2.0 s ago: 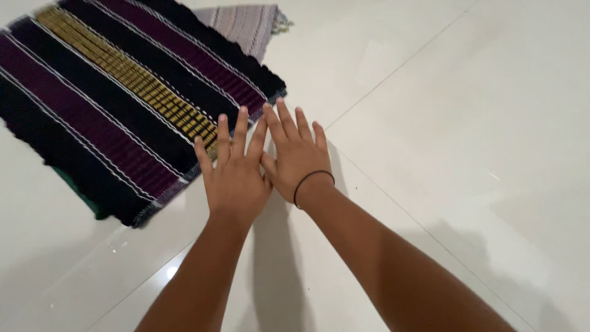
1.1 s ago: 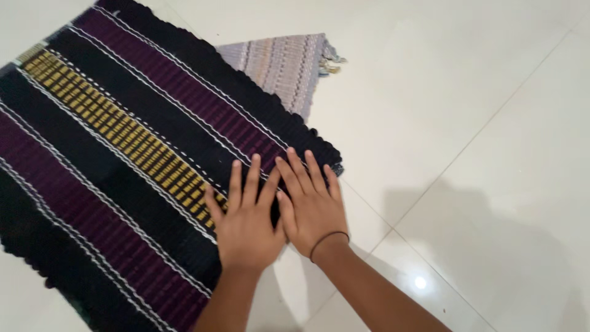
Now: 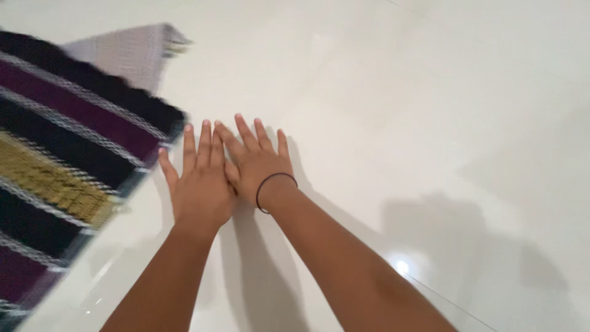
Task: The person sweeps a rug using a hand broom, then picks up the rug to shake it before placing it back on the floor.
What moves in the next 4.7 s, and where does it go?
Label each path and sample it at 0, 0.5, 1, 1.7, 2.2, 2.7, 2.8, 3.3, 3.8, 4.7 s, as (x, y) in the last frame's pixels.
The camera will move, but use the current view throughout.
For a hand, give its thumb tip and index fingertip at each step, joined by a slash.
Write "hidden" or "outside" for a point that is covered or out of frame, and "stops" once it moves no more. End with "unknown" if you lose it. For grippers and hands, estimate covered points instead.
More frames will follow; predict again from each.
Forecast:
hand broom with red handle: hidden (492, 190) (492, 190) (492, 190) (365, 130) (299, 106) (285, 103) (117, 99) outside outside
left hand: (223, 174)/(212, 134) (269, 167)/(270, 126) (274, 171)/(271, 138) (346, 157)/(354, 124) (355, 157)/(377, 122) (303, 133)/(322, 104) (292, 131)/(309, 102) (152, 150)/(138, 114) (110, 174)/(52, 149) (56, 188)/outside
right hand: (227, 168)/(220, 128) (262, 159)/(272, 124) (273, 163)/(278, 136) (341, 148)/(356, 109) (362, 159)/(379, 136) (317, 149)/(322, 124) (305, 143)/(310, 118) (202, 151)/(179, 115) (144, 170)/(110, 139) (86, 175)/(43, 153)

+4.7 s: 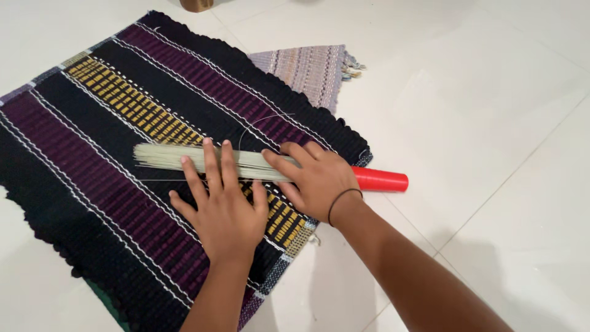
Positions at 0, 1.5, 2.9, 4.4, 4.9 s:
hand broom with red handle: (270, 168) (348, 150) (464, 181) (437, 118) (387, 114)
black rug with purple and yellow stripes: (166, 143) (173, 121) (366, 167) (375, 174) (380, 169)
left hand: (253, 184)/(223, 145) (284, 194)/(255, 156) (421, 255)/(403, 215) (302, 231)/(308, 192) (298, 228)/(307, 187)
right hand: (281, 183)/(264, 152) (363, 167)/(367, 142) (457, 195)/(462, 171) (413, 136)/(429, 120) (384, 140)/(390, 119)

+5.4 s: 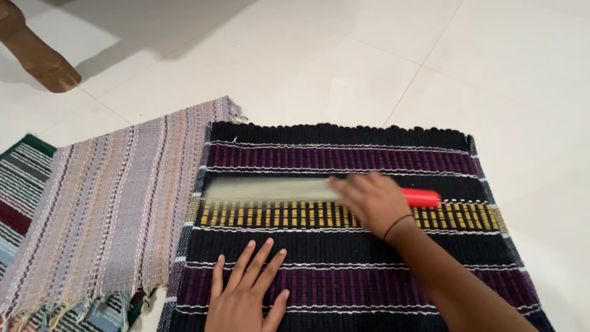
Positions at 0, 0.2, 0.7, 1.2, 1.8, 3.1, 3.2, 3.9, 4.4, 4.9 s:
hand broom with red handle: (323, 191) (377, 162) (376, 174) (352, 201) (366, 193) (412, 174) (365, 191) (358, 205) (351, 217) (377, 207)
black rug with purple and yellow stripes: (344, 216) (339, 219) (329, 212) (338, 208) (331, 210) (335, 219) (336, 220) (338, 222) (335, 216) (340, 232)
left hand: (283, 292)/(281, 249) (282, 293)/(281, 251) (277, 288)/(274, 243) (298, 238)/(291, 197) (296, 228)/(287, 199) (309, 240)/(288, 204) (309, 240)/(289, 204) (311, 240)/(292, 205) (308, 238)/(287, 209) (322, 263)/(303, 230)
right hand: (337, 203)/(330, 180) (369, 172)/(377, 151) (384, 187)/(384, 165) (373, 221)/(365, 194) (385, 208)/(380, 189) (415, 189)/(425, 169) (390, 216)/(392, 196) (378, 223)/(375, 202) (373, 240)/(371, 213) (401, 224)/(391, 199)

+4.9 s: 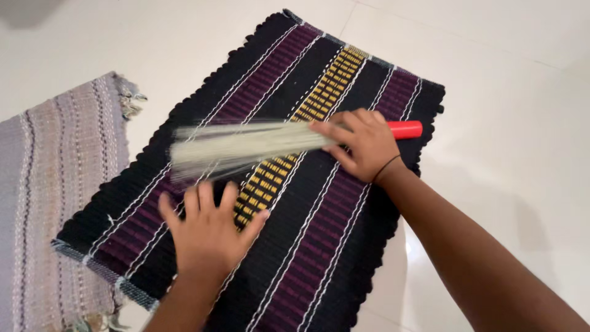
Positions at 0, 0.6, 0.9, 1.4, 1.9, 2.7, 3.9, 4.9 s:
hand broom with red handle: (297, 138) (355, 76) (261, 154) (299, 100) (306, 108) (296, 124) (303, 142) (305, 162)
black rug with purple and yellow stripes: (269, 180) (273, 176) (270, 177) (271, 177) (264, 175) (293, 205) (291, 203) (292, 211)
left hand: (258, 219)/(227, 192) (263, 218)/(249, 174) (259, 218)/(246, 174) (257, 218)/(244, 176) (252, 214)/(239, 171) (279, 211)/(257, 166) (275, 200)/(242, 160) (267, 191)/(233, 160)
right hand: (326, 149)/(309, 125) (351, 89)/(359, 65) (299, 169)/(283, 139) (301, 119)/(311, 87) (315, 132)/(320, 96) (324, 136)/(312, 112) (332, 149)/(321, 126) (332, 187)/(329, 157)

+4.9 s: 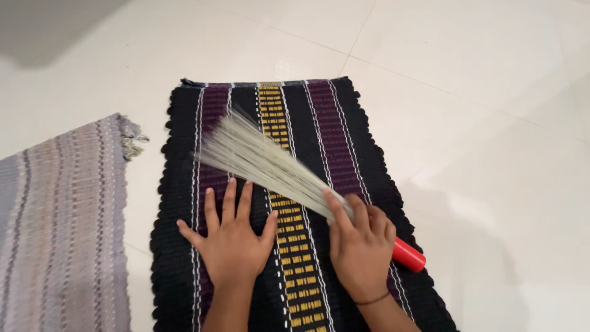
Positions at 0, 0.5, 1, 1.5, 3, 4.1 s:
hand broom with red handle: (309, 191) (300, 155) (298, 179) (259, 201) (310, 124) (272, 163)
black rug with purple and yellow stripes: (292, 235) (297, 214) (296, 212) (296, 217) (296, 211) (276, 185)
left hand: (272, 213)/(244, 181) (260, 252)/(239, 209) (259, 247)/(240, 204) (260, 250)/(237, 214) (264, 246)/(244, 205) (302, 250)/(280, 203)
right hand: (332, 217)/(331, 189) (331, 172)/(326, 139) (331, 192)/(323, 170) (292, 212)/(290, 177) (316, 148)/(319, 119) (311, 176)/(297, 154)

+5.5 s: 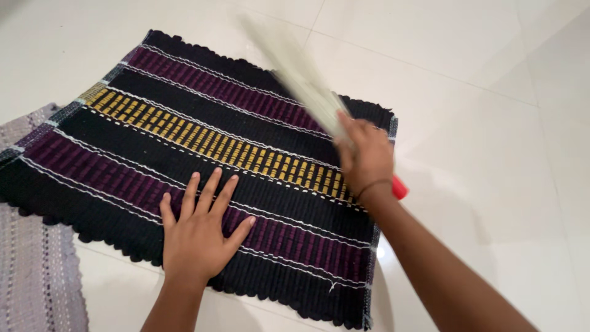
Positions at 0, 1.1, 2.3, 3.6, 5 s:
hand broom with red handle: (327, 113) (280, 162) (276, 126) (334, 100) (312, 105)
black rug with purple and yellow stripes: (221, 151) (207, 161) (224, 156) (253, 151) (222, 159)
left hand: (252, 220)/(234, 176) (261, 215)/(225, 187) (289, 175)/(270, 136) (270, 189)/(251, 152) (315, 197)/(309, 160)
right hand: (337, 139)/(338, 113) (320, 181)/(307, 161) (319, 144)/(307, 121) (340, 116)/(342, 92) (316, 127)/(323, 99)

